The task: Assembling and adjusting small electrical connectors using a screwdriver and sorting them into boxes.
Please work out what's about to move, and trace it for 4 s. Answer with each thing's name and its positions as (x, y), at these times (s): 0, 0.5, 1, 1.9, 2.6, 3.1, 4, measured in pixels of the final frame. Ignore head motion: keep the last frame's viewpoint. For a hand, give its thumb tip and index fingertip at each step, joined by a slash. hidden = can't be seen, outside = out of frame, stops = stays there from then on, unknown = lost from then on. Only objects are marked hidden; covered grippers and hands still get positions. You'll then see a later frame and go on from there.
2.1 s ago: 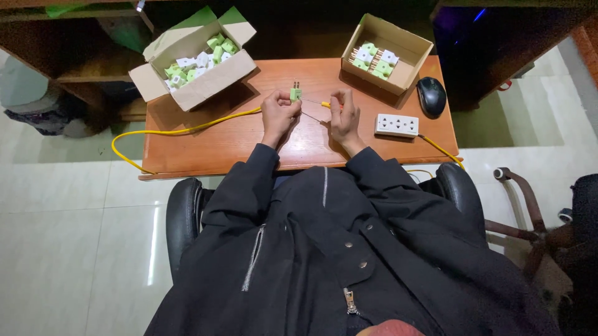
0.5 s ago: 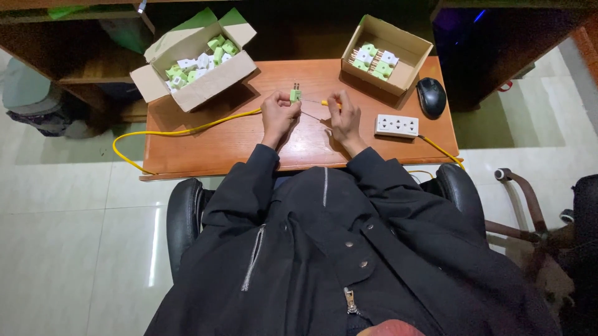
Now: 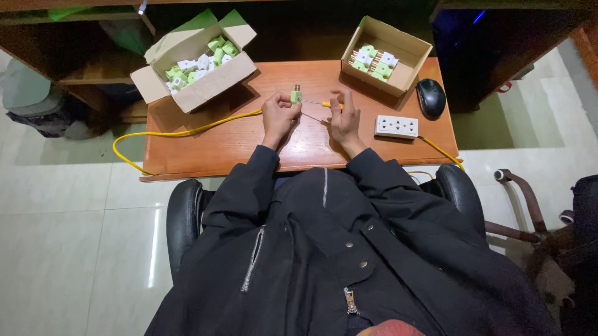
right hand: (335, 97)/(334, 92) (330, 106)/(331, 84) (333, 102)/(326, 102) (332, 102)/(330, 93) stops

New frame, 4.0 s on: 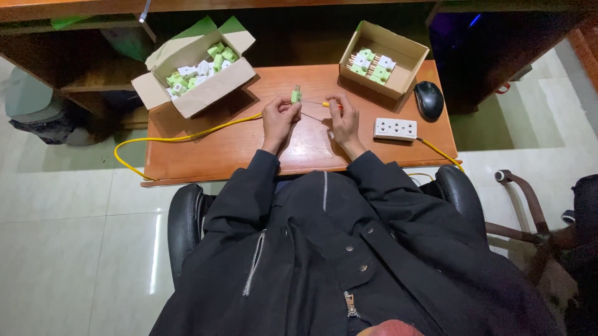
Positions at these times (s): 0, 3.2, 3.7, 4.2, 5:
green two-pin plug: (296, 96) (309, 106) stops

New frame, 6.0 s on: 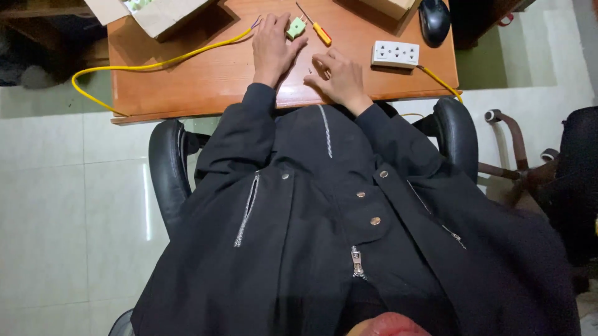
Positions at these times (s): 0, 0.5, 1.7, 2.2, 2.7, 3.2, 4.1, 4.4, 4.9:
yellow-handled screwdriver: (317, 27) (317, 27) (308, 20) (310, 16) (309, 16) (311, 17) (315, 15) (315, 17) (316, 20)
left hand: (305, 35)/(291, 16) (298, 28)/(287, 23) (285, 19)/(277, 6) (298, 31)/(299, 23) (300, 32)/(302, 25) (300, 30)/(296, 31) (284, 15)/(285, 15) stops
right hand: (302, 78)/(314, 65) (313, 61)/(320, 55) (309, 24)/(309, 22) (303, 26)/(300, 23) (305, 31)/(308, 29) (302, 29)/(306, 29) (327, 14)/(322, 18) stops

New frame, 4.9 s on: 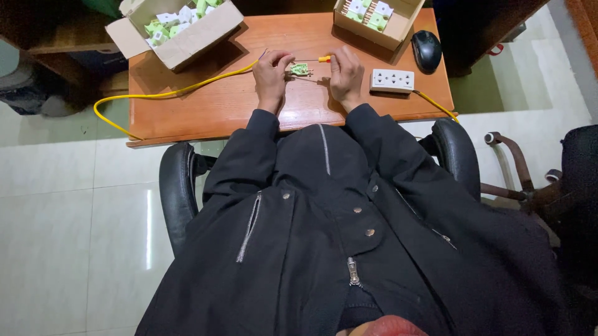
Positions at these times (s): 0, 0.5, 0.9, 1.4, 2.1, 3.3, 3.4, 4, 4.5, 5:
yellow-handled screwdriver: (321, 59) (323, 58) (323, 57) (323, 59) (323, 63) (323, 62) (324, 62) (323, 63) (328, 59) (340, 47)
right hand: (332, 55)/(327, 59) (333, 53)/(325, 57) (334, 52)/(326, 56) (333, 51)/(329, 60) (331, 56)/(324, 45) (332, 59)/(326, 44) (331, 61)/(322, 52) (329, 56)/(323, 53) (334, 54)/(327, 49) (349, 49)/(340, 36)

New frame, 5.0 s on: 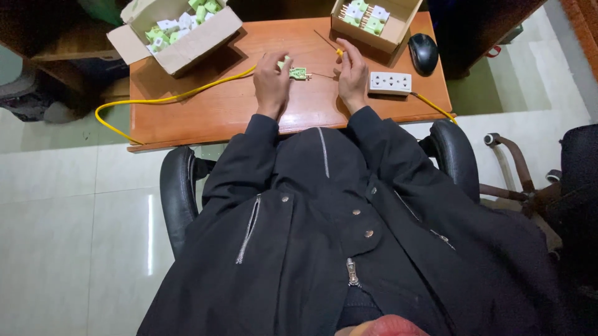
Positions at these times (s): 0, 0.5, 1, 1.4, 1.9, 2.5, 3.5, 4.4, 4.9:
yellow-handled screwdriver: (336, 49) (333, 80) (354, 168) (372, 172) (371, 91) (324, 70) (326, 70) (320, 69) (320, 70)
left hand: (291, 59)/(289, 54) (335, 201)/(354, 186) (271, 197)/(269, 161) (242, 201)/(239, 185) (270, 193)/(281, 190) (345, 208)/(359, 185) (300, 65)/(303, 59) (290, 59)/(294, 59) (293, 64)/(296, 66)
right hand: (346, 51)/(337, 39) (320, 77)/(326, 86) (336, 168)/(317, 151) (355, 171)/(335, 148) (354, 89)/(343, 102) (307, 71)/(310, 67) (307, 63)/(305, 65) (314, 65)/(310, 62) (315, 65)/(311, 64)

